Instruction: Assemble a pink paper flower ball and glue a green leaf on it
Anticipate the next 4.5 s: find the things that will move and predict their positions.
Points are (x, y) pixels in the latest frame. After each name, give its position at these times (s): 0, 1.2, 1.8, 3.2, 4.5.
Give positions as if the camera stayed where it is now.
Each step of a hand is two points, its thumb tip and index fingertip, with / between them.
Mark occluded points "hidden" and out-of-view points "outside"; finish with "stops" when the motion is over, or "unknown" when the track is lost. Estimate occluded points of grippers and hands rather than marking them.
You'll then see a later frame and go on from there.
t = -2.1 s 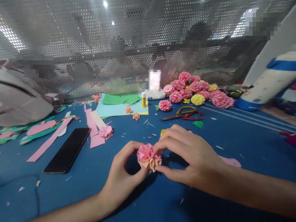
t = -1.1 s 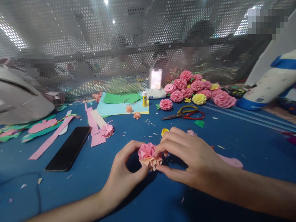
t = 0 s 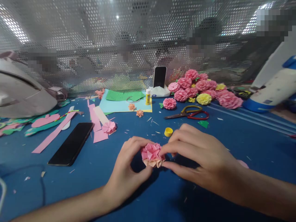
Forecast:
pink and peach paper flower ball: (153, 155) (152, 157) (151, 157) (160, 151) (159, 164)
left hand: (151, 160)/(156, 149) (152, 163)/(152, 139) (152, 162)/(151, 138) (158, 163)/(152, 123) (156, 165)/(167, 151)
right hand: (165, 162)/(161, 155) (160, 160)/(158, 160) (161, 160)/(156, 160) (163, 136)/(160, 144) (168, 172)/(163, 163)

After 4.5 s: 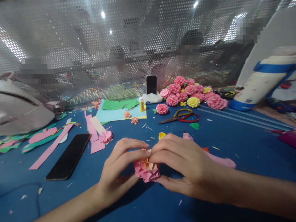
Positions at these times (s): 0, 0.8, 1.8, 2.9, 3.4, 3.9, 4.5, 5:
left hand: (145, 169)/(152, 155) (148, 172)/(152, 159) (152, 173)/(155, 164) (153, 174)/(154, 162) (148, 168)/(153, 153) (144, 166)/(148, 150) (144, 171)/(153, 161) (141, 175)/(149, 168)
right hand: (155, 174)/(150, 166) (157, 167)/(158, 167) (160, 165)/(162, 172) (162, 166)/(162, 169) (159, 165)/(157, 168) (161, 158)/(158, 162) (161, 163)/(161, 170) (158, 163)/(157, 169)

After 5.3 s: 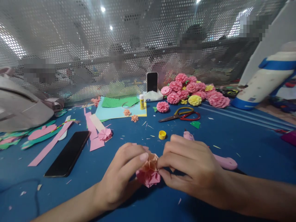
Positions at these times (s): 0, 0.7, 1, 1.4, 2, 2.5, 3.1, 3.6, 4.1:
pink and peach paper flower ball: (148, 170) (149, 168) (149, 169) (150, 171) (147, 166) (149, 169) (149, 168) (148, 155) (145, 159)
left hand: (145, 173)/(148, 155) (146, 168)/(152, 152) (146, 168)/(153, 153) (146, 170)/(154, 159) (144, 165)/(149, 151) (147, 169)/(152, 156) (143, 170)/(149, 159) (148, 170)/(149, 139) (145, 161)/(145, 151)
right hand: (160, 160)/(160, 169) (160, 162)/(161, 164) (160, 160)/(163, 166) (162, 156)/(165, 166) (158, 158)/(161, 160) (158, 165)/(160, 167) (152, 177)/(143, 148) (157, 157)/(144, 148) (155, 174)/(146, 156)

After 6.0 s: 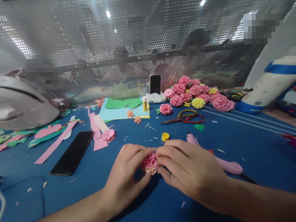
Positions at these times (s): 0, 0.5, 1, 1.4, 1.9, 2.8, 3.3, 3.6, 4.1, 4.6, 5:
left hand: (148, 165)/(157, 153) (147, 165)/(157, 153) (148, 166)/(157, 153) (148, 165)/(158, 152) (148, 166)/(157, 153) (148, 165)/(157, 152) (150, 168)/(156, 149) (148, 165)/(151, 153) (151, 168)/(157, 156) (153, 169)/(155, 147) (146, 165)/(151, 153)
right hand: (162, 160)/(159, 163) (165, 161)/(160, 165) (161, 161)/(160, 165) (163, 160)/(160, 164) (163, 160)/(160, 163) (160, 161)/(158, 161) (162, 159)/(161, 164) (162, 158)/(160, 161) (160, 160)/(158, 163) (164, 160)/(155, 158) (159, 159)/(156, 157)

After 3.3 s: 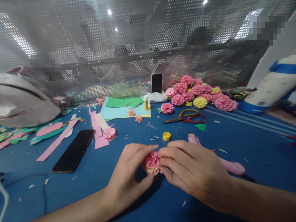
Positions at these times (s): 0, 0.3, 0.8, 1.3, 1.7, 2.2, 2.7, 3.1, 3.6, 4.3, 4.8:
pink and peach paper flower ball: (153, 162) (152, 158) (154, 162) (154, 160) (151, 159) (152, 162) (152, 163) (152, 162) (145, 156) (143, 156) (147, 151)
left hand: (151, 167)/(158, 148) (150, 164)/(153, 152) (152, 167)/(159, 155) (154, 168)/(157, 146) (147, 164)/(153, 152) (150, 167)/(158, 153) (151, 167)/(159, 154) (151, 166)/(159, 153) (146, 148)/(150, 147) (144, 167)/(153, 141) (142, 145)/(152, 138)
right hand: (164, 158)/(163, 163) (164, 157)/(162, 160) (162, 160)/(160, 162) (166, 159)/(157, 157) (161, 158)/(158, 156) (160, 161)/(158, 162) (158, 161)/(159, 169) (159, 162)/(155, 162) (170, 144)/(159, 142) (168, 140)/(159, 142) (158, 154)/(155, 149)

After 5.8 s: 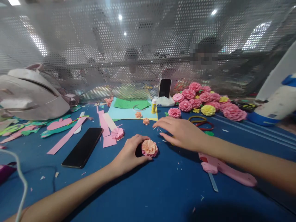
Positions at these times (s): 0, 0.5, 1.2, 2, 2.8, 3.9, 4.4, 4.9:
small peach folded paper flower: (146, 121) (146, 120) (148, 146) (145, 139) (144, 141) (153, 150) (162, 153) (162, 153)
pink hot glue gun: (221, 166) (221, 166) (221, 166) (221, 166) (221, 166) (221, 166) (221, 166) (221, 158)
left hand: (152, 157)/(152, 140) (150, 158)/(148, 141) (151, 159)/(150, 143) (150, 152)/(148, 137) (150, 151)/(149, 138) (154, 157)/(152, 142) (151, 153)/(150, 139) (147, 155)/(147, 139)
right hand: (161, 132)/(154, 128) (144, 124)/(143, 122) (146, 143)/(146, 141) (149, 133)/(143, 132) (149, 156)/(142, 140) (159, 149)/(154, 145) (213, 144)/(209, 140) (226, 164)/(219, 157)

